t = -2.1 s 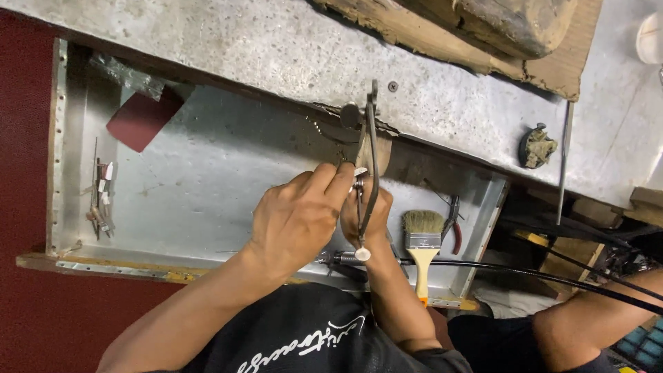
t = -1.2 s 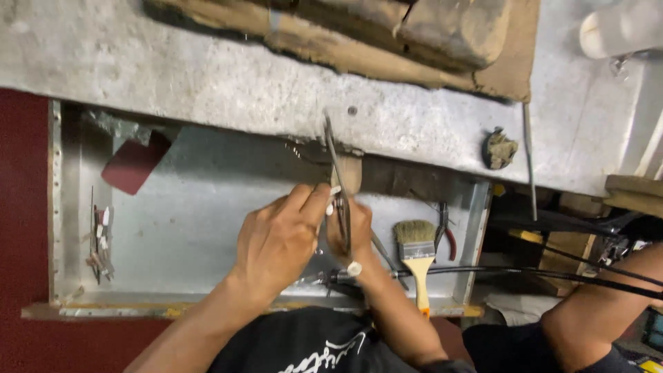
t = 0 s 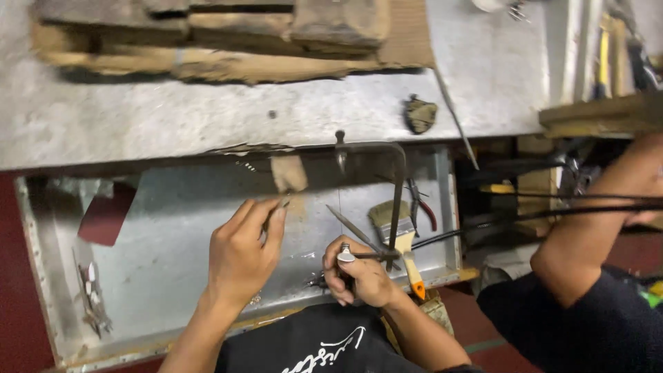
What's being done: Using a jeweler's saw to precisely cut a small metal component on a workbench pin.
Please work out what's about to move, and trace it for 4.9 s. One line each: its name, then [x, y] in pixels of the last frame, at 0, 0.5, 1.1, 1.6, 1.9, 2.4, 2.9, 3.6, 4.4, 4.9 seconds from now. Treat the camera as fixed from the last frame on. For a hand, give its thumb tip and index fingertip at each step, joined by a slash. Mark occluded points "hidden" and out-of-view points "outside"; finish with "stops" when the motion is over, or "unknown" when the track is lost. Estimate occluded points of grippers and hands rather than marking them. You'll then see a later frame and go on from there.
jeweler's saw: [399, 186] [338, 179] [318, 204] [336, 212] [313, 216] [385, 185] [303, 204] [300, 233] [325, 200] [289, 194]
small metal strip: [283, 202] [281, 235] [234, 229] [269, 238] [287, 207] [315, 236] [289, 236] [230, 214] [282, 196] [280, 192]
left hand: [279, 212]/[281, 204] [306, 243]/[302, 239] [255, 222]/[255, 218] [292, 222]/[273, 244] [286, 222]/[293, 202] [312, 245]/[314, 240] [273, 218]/[271, 235] [244, 214]/[229, 202] [281, 206]/[278, 196] [272, 205]/[273, 191]
right hand: [337, 257]/[331, 268] [313, 265]/[308, 281] [319, 281]/[307, 293] [338, 245]/[334, 237] [338, 240]/[333, 211] [326, 216]/[335, 215] [328, 226]/[336, 233] [329, 238]/[346, 244] [314, 218]/[303, 211] [290, 206]/[303, 221]

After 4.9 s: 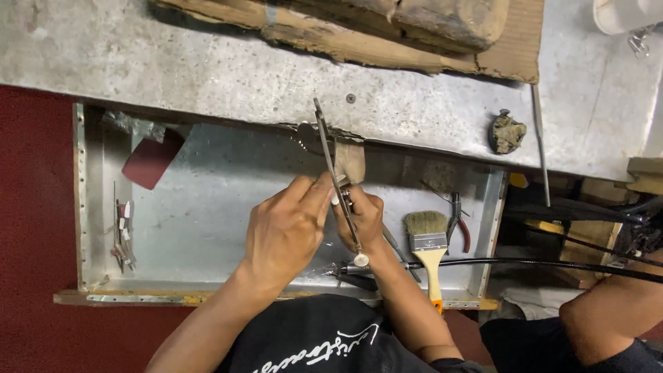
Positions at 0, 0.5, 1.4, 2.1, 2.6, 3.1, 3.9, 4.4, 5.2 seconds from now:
jeweler's saw: [336, 181] [361, 179] [361, 194] [375, 191] [354, 181] [352, 201] [359, 212] [361, 208] [375, 204]
left hand: [329, 193]/[332, 179] [322, 197]/[328, 182] [313, 193]/[326, 176] [305, 185]/[327, 177] [301, 184]/[330, 171] [307, 187]/[329, 177] [312, 184]/[324, 187] [312, 185]/[328, 177] [308, 188]/[328, 181]
right hand: [335, 194]/[343, 212] [343, 190]/[349, 211] [344, 192]/[344, 201] [345, 193]/[345, 208] [343, 203]/[343, 208] [344, 198]/[344, 207] [347, 212]/[349, 228] [342, 195]/[342, 214] [340, 198]/[343, 209]

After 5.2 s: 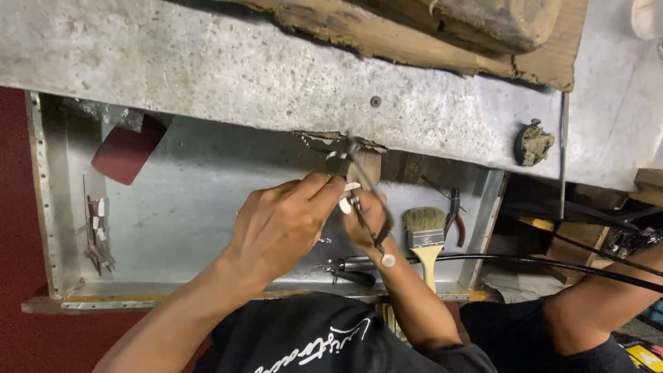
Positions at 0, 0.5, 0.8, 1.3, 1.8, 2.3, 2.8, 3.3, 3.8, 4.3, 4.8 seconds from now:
jeweler's saw: [379, 202] [380, 212] [359, 200] [376, 212] [377, 211] [378, 210] [376, 197] [381, 209] [339, 219] [364, 216] [356, 186]
small metal strip: [351, 186] [354, 185] [350, 188] [352, 186] [352, 184] [353, 186] [351, 185] [354, 187] [332, 192] [345, 192] [350, 188]
left hand: [318, 196]/[341, 187] [321, 195]/[336, 194] [322, 197]/[341, 190] [323, 198]/[338, 195] [323, 193]/[337, 192] [324, 190]/[335, 193] [316, 190]/[338, 184] [322, 193]/[338, 193] [319, 189]/[310, 211] [336, 194]/[325, 204] [327, 198]/[338, 188]
right hand: [343, 195]/[345, 206] [350, 207]/[357, 230] [345, 193]/[350, 210] [351, 210]/[354, 224] [356, 205]/[363, 225] [352, 203]/[359, 225] [347, 192]/[354, 215] [350, 199]/[355, 214] [350, 216]/[361, 234] [358, 229]/[354, 230] [354, 198]/[351, 211]

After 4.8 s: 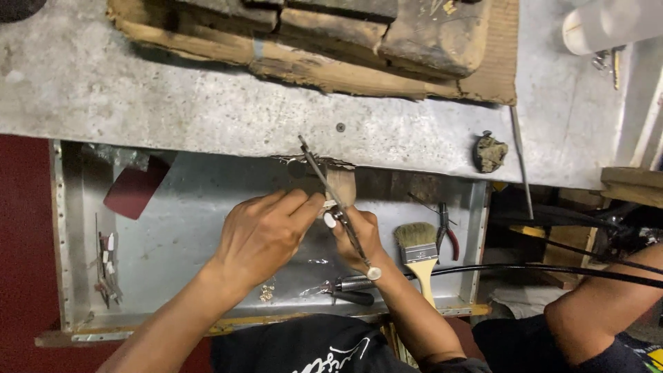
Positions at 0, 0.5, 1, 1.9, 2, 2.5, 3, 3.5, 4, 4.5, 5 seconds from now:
jeweler's saw: [340, 205] [354, 202] [365, 215] [350, 219] [363, 231] [348, 219] [335, 210] [332, 222] [354, 235] [357, 237] [338, 220]
left hand: [308, 215]/[318, 206] [311, 211]/[316, 203] [309, 208]/[320, 202] [308, 213]/[319, 207] [310, 213]/[316, 210] [308, 212]/[320, 204] [311, 207]/[320, 201] [310, 208]/[308, 212] stops
right hand: [338, 216]/[338, 228] [336, 217]/[338, 227] [335, 219]/[340, 232] [340, 221]/[348, 235] [347, 230]/[350, 240] [337, 217]/[338, 227] [336, 211]/[345, 227] [334, 219]/[343, 229] [350, 229]/[354, 242] [354, 229]/[361, 245] [337, 218]/[349, 232]

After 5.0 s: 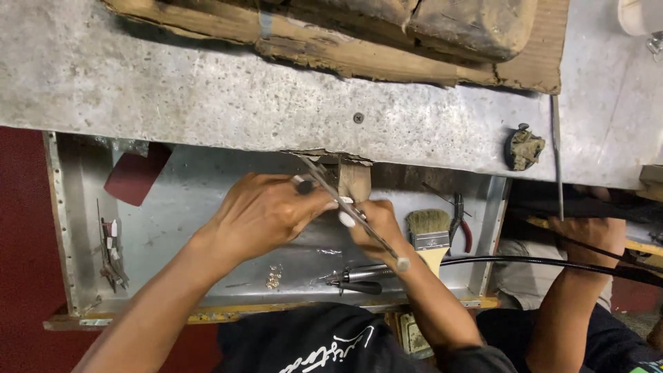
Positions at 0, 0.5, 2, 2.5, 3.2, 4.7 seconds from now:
jeweler's saw: [347, 209] [333, 221] [353, 230] [319, 220] [359, 225] [345, 215]
right hand: [346, 207]/[358, 222] [343, 199]/[352, 215] [350, 214]/[363, 227] [340, 207]/[355, 220] [359, 214]/[369, 229] [348, 211]/[359, 219]

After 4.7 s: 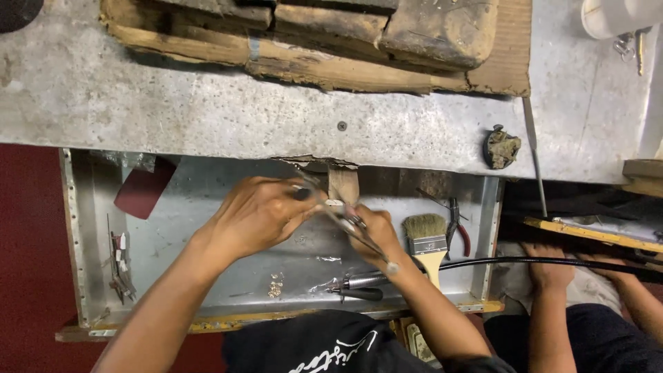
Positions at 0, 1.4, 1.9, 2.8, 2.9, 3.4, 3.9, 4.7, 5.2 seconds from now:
jeweler's saw: [342, 223] [358, 225] [346, 212] [330, 197] [325, 197] [372, 242] [514, 244] [459, 251] [460, 248]
small metal strip: [334, 203] [336, 201] [335, 204] [333, 202] [333, 202] [323, 233] [324, 254] [278, 233] [316, 250]
left hand: [315, 209]/[313, 216] [314, 210]/[305, 214] [317, 208]/[312, 213] [317, 209]/[309, 216] [314, 211]/[304, 216] [311, 240]/[322, 231] [318, 261]/[329, 244] [281, 239]/[277, 232] [319, 270]/[313, 250]
right hand: [345, 218]/[356, 227] [359, 221]/[370, 242] [344, 217]/[356, 232] [339, 209]/[348, 225] [338, 206]/[349, 224] [347, 221]/[357, 240] [383, 237]/[388, 255] [407, 254]/[408, 268] [401, 252]/[401, 266]

